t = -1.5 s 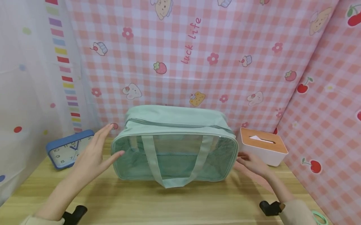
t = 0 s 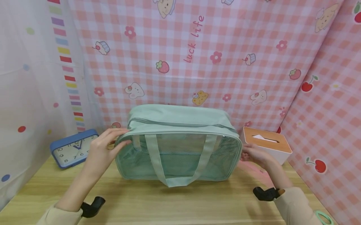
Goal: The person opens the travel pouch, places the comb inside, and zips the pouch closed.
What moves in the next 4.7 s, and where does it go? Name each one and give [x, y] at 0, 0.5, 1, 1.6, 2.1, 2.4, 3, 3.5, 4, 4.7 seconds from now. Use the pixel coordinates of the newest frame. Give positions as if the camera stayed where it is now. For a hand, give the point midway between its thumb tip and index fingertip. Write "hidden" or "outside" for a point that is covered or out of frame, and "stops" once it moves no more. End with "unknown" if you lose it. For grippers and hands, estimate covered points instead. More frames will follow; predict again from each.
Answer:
right hand: [233, 147] [238, 147] [238, 145] [242, 137] [242, 128] [239, 124] [232, 116] [224, 112] [217, 112] [192, 107]

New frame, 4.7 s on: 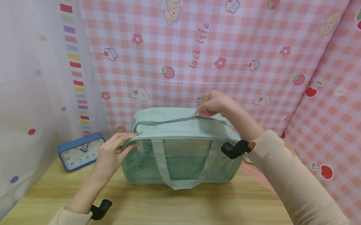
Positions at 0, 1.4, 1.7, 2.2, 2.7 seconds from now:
right hand: [197, 111] [151, 111] [141, 114] [145, 115] [194, 113]

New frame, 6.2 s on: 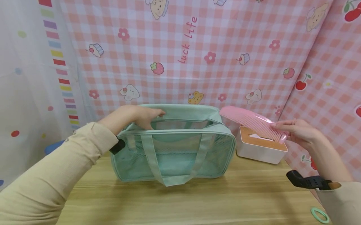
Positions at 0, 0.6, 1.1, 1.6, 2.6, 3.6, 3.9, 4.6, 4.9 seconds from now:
pink comb: [253, 122] [211, 118] [186, 125] [181, 130] [175, 156] stops
right hand: [266, 126] [226, 116] [198, 118] [194, 121] [207, 113] [160, 113] [138, 120] [129, 120] [134, 114]

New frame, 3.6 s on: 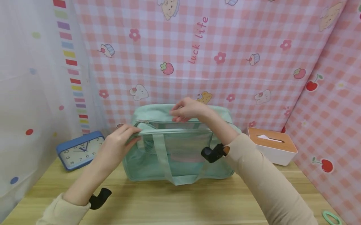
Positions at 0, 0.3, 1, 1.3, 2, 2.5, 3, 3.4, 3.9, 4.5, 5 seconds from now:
right hand: [170, 113] [148, 120] [139, 119] [145, 114] [166, 109] [173, 105] [199, 103] [219, 104] [230, 109] [235, 114] [245, 126]

